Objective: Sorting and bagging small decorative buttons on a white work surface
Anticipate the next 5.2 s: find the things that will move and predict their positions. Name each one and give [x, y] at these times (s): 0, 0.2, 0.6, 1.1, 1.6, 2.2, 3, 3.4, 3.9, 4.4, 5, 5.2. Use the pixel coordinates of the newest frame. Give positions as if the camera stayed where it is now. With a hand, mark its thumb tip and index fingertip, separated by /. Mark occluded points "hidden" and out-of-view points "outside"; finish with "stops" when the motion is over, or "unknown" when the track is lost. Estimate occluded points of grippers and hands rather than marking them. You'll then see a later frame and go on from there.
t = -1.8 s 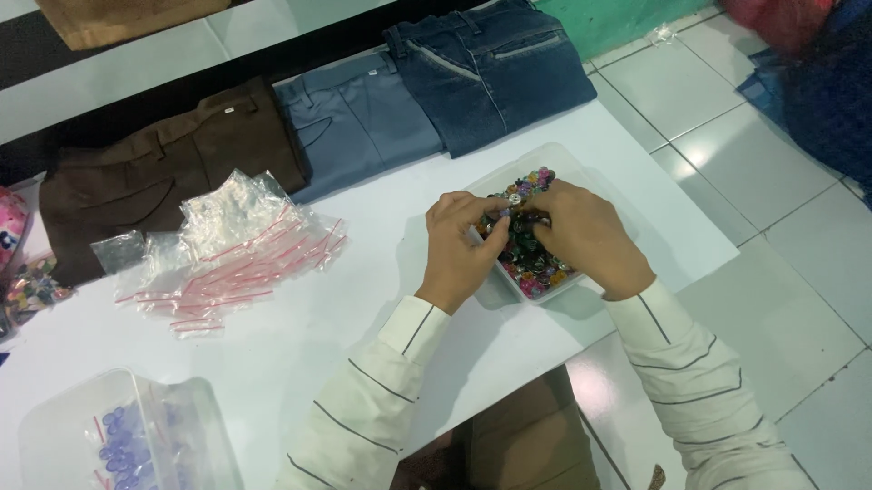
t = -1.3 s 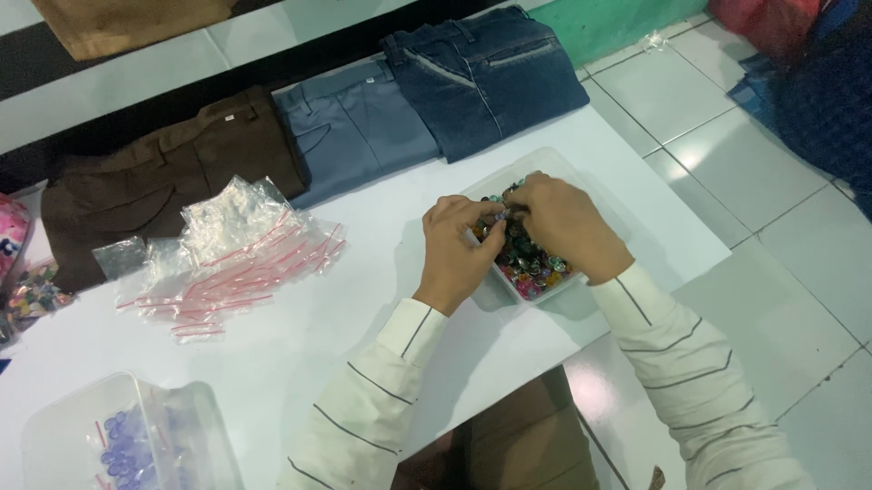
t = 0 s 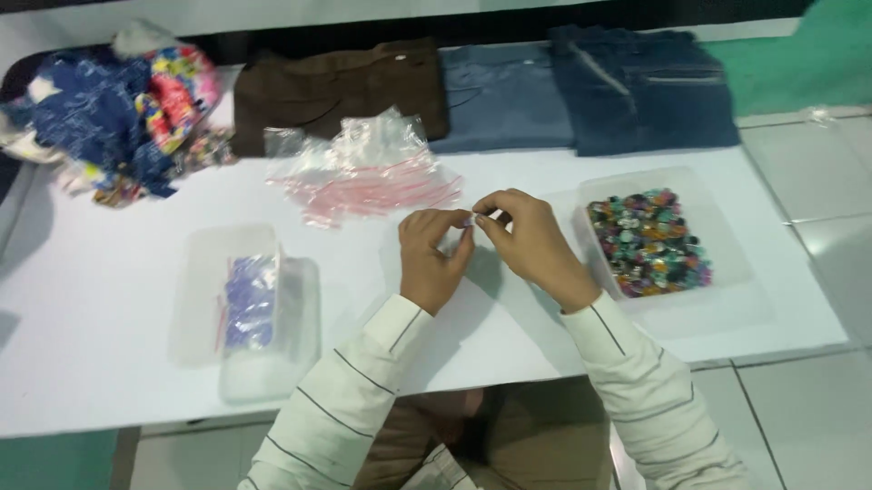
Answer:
translucent purple button: [465, 223] [429, 234] [431, 233] [436, 234] stops
translucent purple button: [473, 219] [436, 233] [441, 233] [443, 232] [440, 231] [448, 233] stops
left hand: [470, 231]/[471, 218] [429, 242]/[430, 229] [431, 247]/[432, 227] [429, 239]/[432, 230] [429, 241]/[430, 231] [425, 248]/[423, 230] [666, 276]/[691, 270] [657, 253]/[656, 259] [640, 238]/[651, 239] [657, 229]/[669, 211] [647, 230]/[657, 222] [644, 230]/[657, 220]
right hand: [485, 217]/[476, 210] [444, 237]/[440, 230] [456, 241]/[447, 225] [453, 233]/[447, 227] [449, 233]/[445, 228] [462, 244]/[458, 225] [740, 248]/[731, 275] [790, 240]/[775, 262] [695, 251]/[696, 256] [683, 223]/[675, 188] [661, 270]/[652, 243] [682, 236]/[669, 223]

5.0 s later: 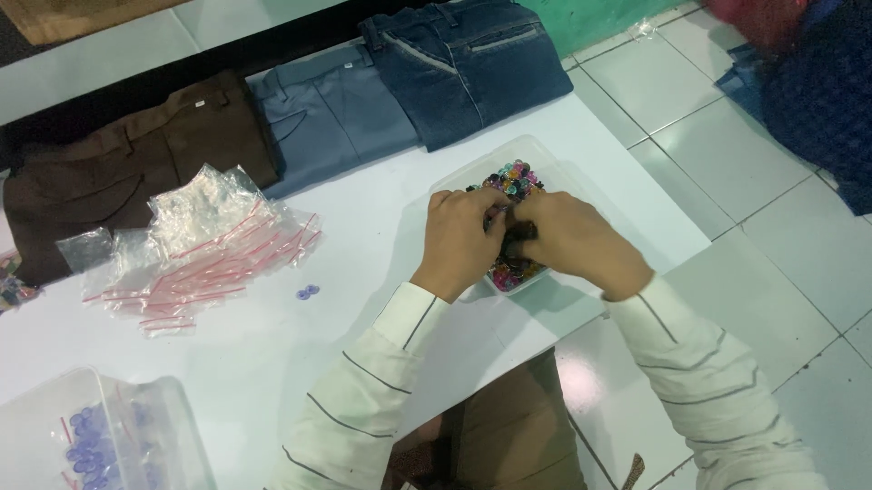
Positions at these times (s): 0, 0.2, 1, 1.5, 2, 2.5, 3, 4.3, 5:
translucent purple button: hidden hidden [512, 203] [462, 217] [347, 273] [307, 308] [303, 302] stops
translucent purple button: hidden hidden [521, 201] [467, 217] [345, 275] [312, 313] [309, 302] [318, 299] [317, 296]
left hand: [500, 216]/[508, 204] [498, 217]/[507, 203] [508, 212]/[519, 197] [466, 226]/[465, 208] [352, 280]/[346, 268] [306, 318]/[303, 307] [297, 312]/[296, 304] [309, 315]/[305, 310] [453, 258]/[468, 241]
right hand: [525, 252]/[511, 226] [532, 212]/[519, 201] [518, 210]/[507, 194] [471, 220]/[461, 208] [356, 273]/[342, 269] [326, 311]/[318, 308] [322, 302]/[315, 294] [335, 301]/[329, 292] [506, 247]/[493, 237]

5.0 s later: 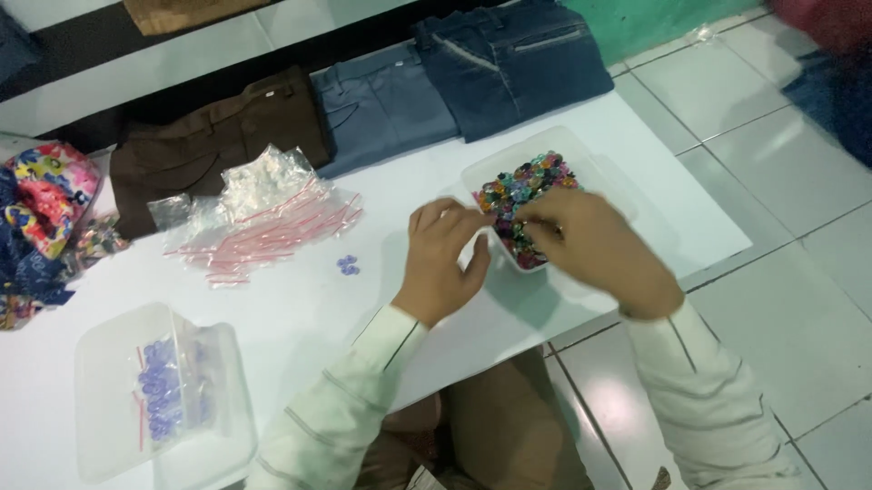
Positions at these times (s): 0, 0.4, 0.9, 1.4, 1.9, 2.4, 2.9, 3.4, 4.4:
left hand: [480, 237]/[494, 220] [483, 183]/[501, 177] [517, 194]/[515, 165] [507, 189]/[505, 179] [501, 188]/[506, 175] [506, 194]/[511, 182] [514, 189]/[515, 178] stops
right hand: [530, 228]/[519, 220] [536, 196]/[525, 191] [520, 179]/[511, 154] [522, 192]/[514, 180] [548, 180]/[538, 172] [544, 174]/[538, 161] [525, 179]/[517, 170] [550, 189]/[541, 179] [529, 179]/[521, 178]

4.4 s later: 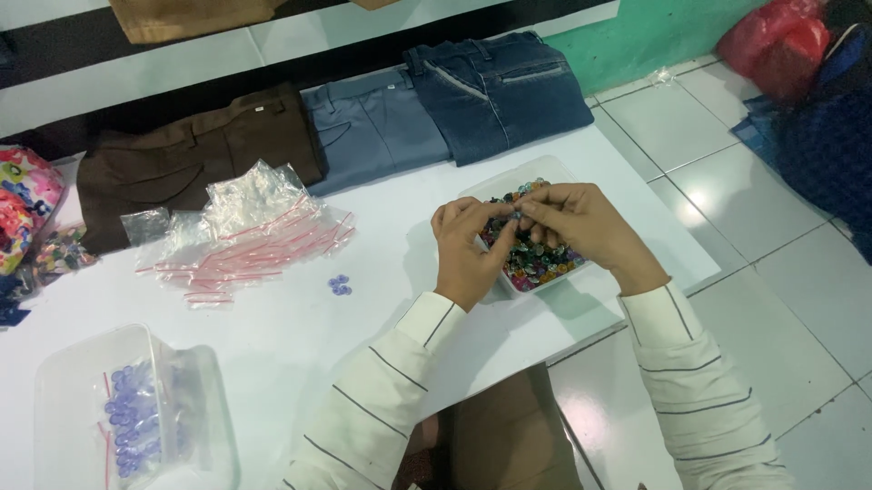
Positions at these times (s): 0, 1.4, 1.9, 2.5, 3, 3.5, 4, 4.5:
translucent purple button: [514, 215] [337, 301] [334, 301] [332, 302] [332, 306] [334, 307] stops
translucent purple button: [519, 210] [344, 299] stops
left hand: [512, 221]/[513, 210] [336, 310]/[334, 302] [336, 311]/[331, 305] [331, 312]/[327, 304] [325, 316]/[328, 298] [322, 313]/[323, 292] [332, 313]/[332, 309] [327, 314]/[323, 301]
right hand: [523, 207]/[514, 206] [351, 307]/[345, 301] [348, 305]/[343, 296] [348, 305]/[342, 295] [347, 293]/[339, 288] [349, 285]/[340, 279] [345, 305]/[342, 300] [350, 299]/[344, 293]

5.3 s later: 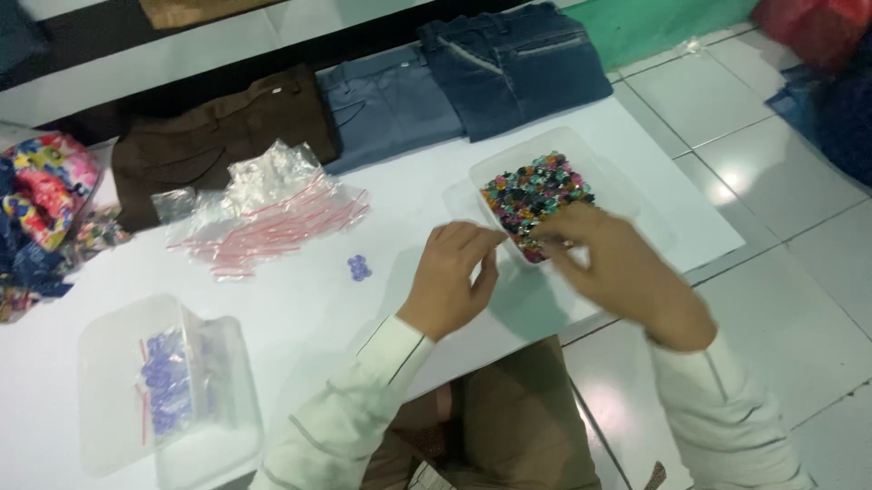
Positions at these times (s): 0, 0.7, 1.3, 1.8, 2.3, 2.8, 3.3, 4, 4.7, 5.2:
left hand: [488, 254]/[506, 239] [500, 202]/[522, 175] [498, 206]/[514, 176] [488, 197]/[508, 167] [488, 198]/[509, 172] [495, 195]/[512, 176] [523, 191]/[520, 173] [493, 175]/[499, 167] [495, 190]/[504, 176] [493, 193]/[504, 180]
right hand: [548, 255]/[530, 238] [540, 212]/[536, 216] [556, 211]/[551, 189] [520, 206]/[506, 188] [572, 181]/[565, 173] [536, 178]/[536, 175] [523, 179]/[518, 165] [533, 179]/[526, 166] [555, 166]/[544, 156] [552, 189]/[543, 181]

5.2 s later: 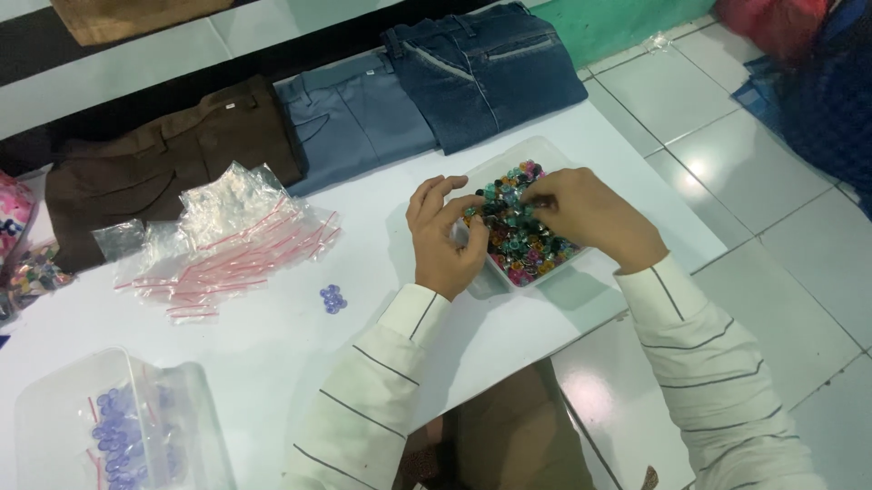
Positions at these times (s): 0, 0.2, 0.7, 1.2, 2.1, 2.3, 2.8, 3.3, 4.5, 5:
translucent purple button: hidden hidden hidden [510, 195] [495, 209] [492, 206] [493, 206] [466, 233] [330, 326] [328, 325]
translucent purple button: hidden hidden hidden hidden hidden hidden [502, 202] [471, 229] [334, 325] [332, 323]
left hand: [474, 218]/[485, 203] [474, 218]/[485, 202] [478, 218]/[487, 204] [493, 212]/[495, 208] [499, 211]/[492, 210] [492, 211]/[487, 206] [493, 214]/[495, 200] [468, 238]/[466, 229] [332, 336]/[327, 328] [332, 336]/[326, 327]
right hand: [536, 210]/[525, 199] [538, 204]/[528, 190] [519, 196]/[508, 187] [512, 200]/[507, 181] [528, 202]/[521, 181] [517, 208]/[511, 195] [509, 209]/[499, 193] [477, 238]/[468, 228] [343, 330]/[336, 323] [343, 329]/[337, 319]

